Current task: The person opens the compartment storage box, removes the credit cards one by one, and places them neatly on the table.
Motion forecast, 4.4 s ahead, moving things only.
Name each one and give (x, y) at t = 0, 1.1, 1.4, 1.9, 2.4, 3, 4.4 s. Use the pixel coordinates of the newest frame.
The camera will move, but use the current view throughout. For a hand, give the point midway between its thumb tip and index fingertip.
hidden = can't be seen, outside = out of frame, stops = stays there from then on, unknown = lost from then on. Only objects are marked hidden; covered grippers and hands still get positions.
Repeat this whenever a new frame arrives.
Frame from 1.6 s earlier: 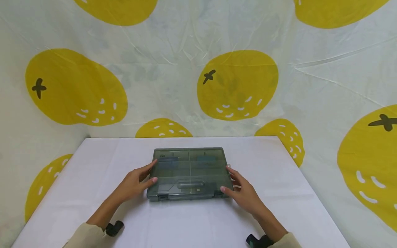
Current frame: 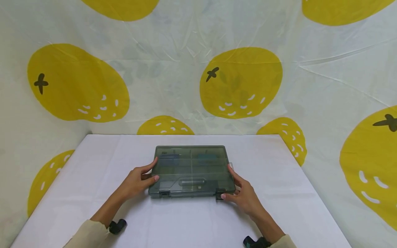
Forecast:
right hand: (228, 181) (236, 181) (224, 178) (195, 180) (173, 177) (169, 178) (170, 180)

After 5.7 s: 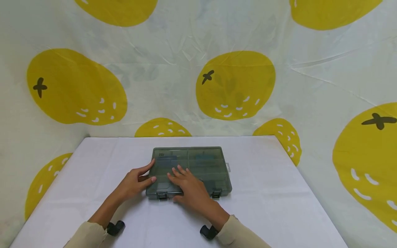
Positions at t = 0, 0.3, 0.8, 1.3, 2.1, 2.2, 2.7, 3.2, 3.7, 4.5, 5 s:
translucent gray storage box lid: (189, 169) (188, 169) (189, 170) (189, 170) (188, 160) (188, 159) (187, 149) (188, 141) (188, 134) (188, 127) (188, 126)
left hand: (158, 170) (158, 170) (156, 172) (154, 173) stops
right hand: (173, 188) (187, 187) (195, 190) (195, 190) (199, 172) (201, 168) (215, 151) (227, 135) (234, 122) (229, 118) (226, 123)

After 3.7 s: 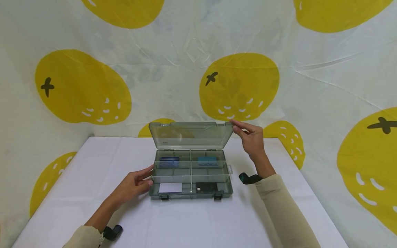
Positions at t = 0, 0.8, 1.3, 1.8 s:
right hand: (237, 124) (232, 120) (229, 125) (227, 127)

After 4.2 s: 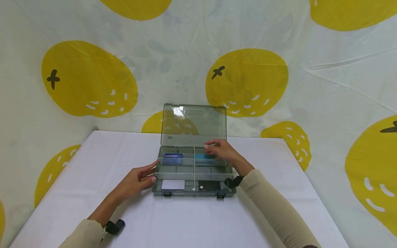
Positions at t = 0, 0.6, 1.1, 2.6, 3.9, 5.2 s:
teal credit card: (205, 158) (204, 156) (203, 156) (239, 139) (238, 147) (238, 147)
right hand: (209, 146) (211, 145) (210, 151) (252, 136) (253, 142) (223, 174)

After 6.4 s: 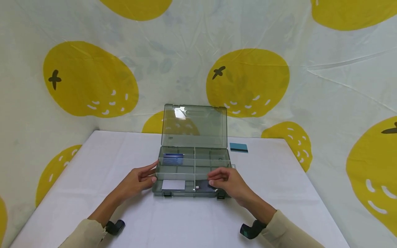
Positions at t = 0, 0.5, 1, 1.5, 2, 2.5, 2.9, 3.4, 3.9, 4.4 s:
black credit card: (206, 185) (206, 184) (205, 183) (205, 183) (220, 165) (235, 150) (242, 148) (243, 154) (241, 159) (242, 160)
right hand: (212, 180) (214, 179) (213, 180) (214, 181) (233, 162) (248, 148) (256, 145) (256, 151) (254, 155) (257, 155)

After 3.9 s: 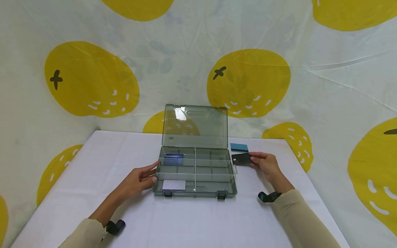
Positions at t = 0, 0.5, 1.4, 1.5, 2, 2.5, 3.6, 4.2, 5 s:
dark blue credit card: (174, 159) (174, 159) (174, 159) (174, 159) (174, 159) (174, 159) (171, 157) (171, 155) (174, 151)
right hand: (255, 156) (258, 155) (222, 143) (217, 143) (199, 143) (183, 145) (175, 148) (177, 149) (183, 147)

